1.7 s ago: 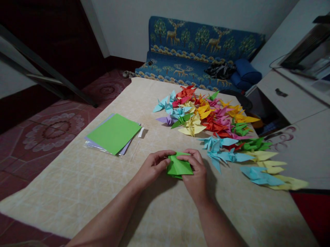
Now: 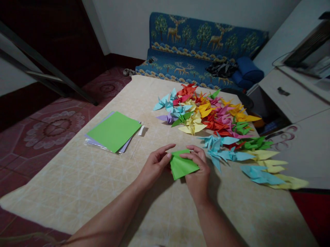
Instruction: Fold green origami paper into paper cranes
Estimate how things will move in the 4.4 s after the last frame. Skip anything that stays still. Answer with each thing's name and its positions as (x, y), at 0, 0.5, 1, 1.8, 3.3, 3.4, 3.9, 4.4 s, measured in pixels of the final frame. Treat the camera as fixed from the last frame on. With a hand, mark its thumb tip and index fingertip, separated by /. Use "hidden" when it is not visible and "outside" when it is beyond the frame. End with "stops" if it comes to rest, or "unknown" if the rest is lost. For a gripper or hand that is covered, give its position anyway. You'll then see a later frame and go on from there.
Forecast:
left hand: (174, 154)/(176, 146) (172, 151)/(168, 162) (176, 155)/(176, 153) (177, 157)/(180, 152) (185, 167)/(181, 159) (184, 165)/(181, 158) (181, 163)/(184, 158) (182, 166)/(183, 157)
right hand: (184, 163)/(180, 158) (180, 166)/(175, 161) (189, 157)/(186, 162) (186, 160)/(190, 149) (183, 165)/(182, 160) (184, 165)/(183, 158) (180, 163)/(179, 161) (182, 166)/(180, 160)

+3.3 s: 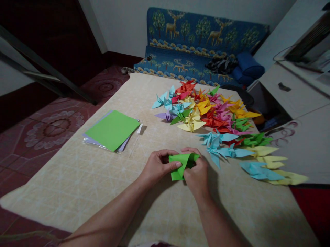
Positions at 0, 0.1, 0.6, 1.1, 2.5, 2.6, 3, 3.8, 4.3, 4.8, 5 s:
partly folded green origami paper: (181, 165) (182, 165) (181, 167) (179, 166) (178, 167) (177, 166) (176, 167) (177, 173) (178, 176) (178, 175) (177, 162)
left hand: (183, 165)/(180, 156) (182, 162)/(180, 156) (180, 161)/(183, 155) (180, 164)/(182, 155) (179, 160)/(183, 154) (178, 159)/(183, 154) (172, 163)/(180, 153) (175, 164)/(182, 163) (175, 169)/(183, 169) (176, 167)/(185, 163) (173, 157)/(177, 149)
right hand: (182, 163)/(181, 158) (183, 162)/(182, 156) (179, 161)/(178, 158) (181, 163)/(179, 158) (181, 161)/(179, 156) (180, 160)/(179, 156) (182, 156)/(181, 159) (181, 157)/(181, 151) (182, 155)/(183, 159) (179, 157)/(184, 156) (184, 156)/(188, 151)

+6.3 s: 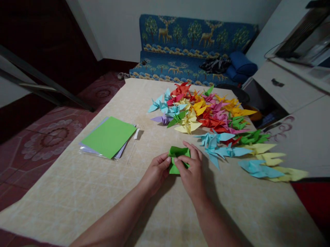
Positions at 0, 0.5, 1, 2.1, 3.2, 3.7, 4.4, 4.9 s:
partly folded green origami paper: (178, 159) (175, 159) (170, 158) (171, 157) (170, 159) (170, 165) stops
left hand: (175, 158)/(180, 153) (176, 158)/(180, 156) (168, 152)/(173, 153) (169, 153)/(174, 156) (167, 153)/(173, 157) (172, 159)/(175, 153) (165, 168)/(175, 151) (170, 162)/(172, 151)
right hand: (177, 158)/(174, 163) (174, 161)/(171, 166) (171, 159)/(168, 163) (171, 158)/(168, 161) (173, 159)/(175, 156) (179, 158)/(179, 155) (179, 160)/(176, 158) (180, 162)/(178, 161)

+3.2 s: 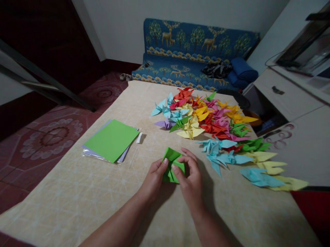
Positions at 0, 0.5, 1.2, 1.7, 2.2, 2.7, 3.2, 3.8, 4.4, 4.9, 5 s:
partly folded green origami paper: (173, 165) (173, 172) (173, 171) (172, 172) (174, 177) (172, 174) (171, 172) (172, 174) (171, 172) (169, 169) (169, 170)
left hand: (171, 159)/(176, 163) (175, 166)/(178, 159) (168, 174)/(178, 157) (173, 168)/(175, 157) (174, 175)/(179, 159) (175, 168)/(176, 159) (176, 164)/(179, 161) (175, 166)/(176, 159) (175, 162)/(177, 160) (173, 160)/(175, 161) (174, 160)/(175, 162)
right hand: (176, 165)/(178, 162) (182, 164)/(182, 162) (182, 166)/(180, 164) (183, 169)/(181, 168) (180, 168)/(180, 167) (187, 163)/(182, 164) (181, 167)/(182, 165) (180, 167)/(181, 165) (179, 164)/(181, 166) (177, 166)/(176, 167) (177, 166)/(175, 168)

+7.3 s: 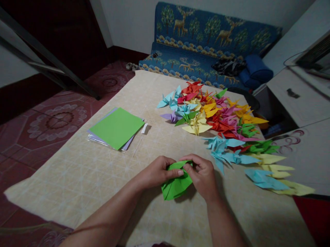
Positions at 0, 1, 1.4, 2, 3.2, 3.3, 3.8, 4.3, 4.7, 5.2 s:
partly folded green origami paper: (176, 180) (176, 181) (175, 162) (174, 165) (170, 162) (170, 159) (172, 156) (170, 155) (175, 162) (176, 164)
left hand: (185, 174)/(179, 179) (183, 167)/(173, 178) (176, 156)/(177, 153) (177, 157)/(180, 158) (176, 153)/(174, 162) (174, 151)/(173, 158) (171, 149)/(171, 150) (170, 149)/(170, 149) (176, 154)/(176, 153) (179, 157)/(179, 160)
right hand: (185, 163)/(180, 162) (182, 160)/(188, 170) (185, 158)/(188, 158) (182, 160)/(181, 163) (180, 164)/(174, 161) (180, 163)/(177, 160) (178, 158)/(178, 161) (175, 163)/(177, 164) (185, 154)/(183, 150) (182, 156)/(182, 157)

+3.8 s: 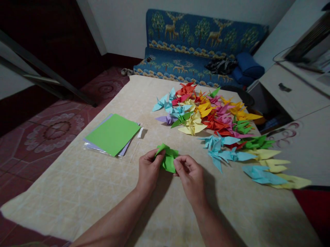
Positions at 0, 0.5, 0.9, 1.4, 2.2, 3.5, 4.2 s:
partly folded green origami paper: (168, 158) (166, 157) (171, 164) (173, 166) (171, 168) (170, 175) (171, 172)
left hand: (167, 152)/(168, 152) (166, 151)/(166, 151) (172, 157)/(172, 155) (175, 159)/(175, 162) (177, 161)/(173, 162) (180, 170)/(175, 169) (179, 166)/(174, 167)
right hand: (174, 160)/(175, 163) (172, 166)/(174, 166) (181, 156)/(179, 151) (179, 157)/(179, 159) (177, 160)/(177, 159) (177, 162)/(174, 164) (177, 160)/(178, 161)

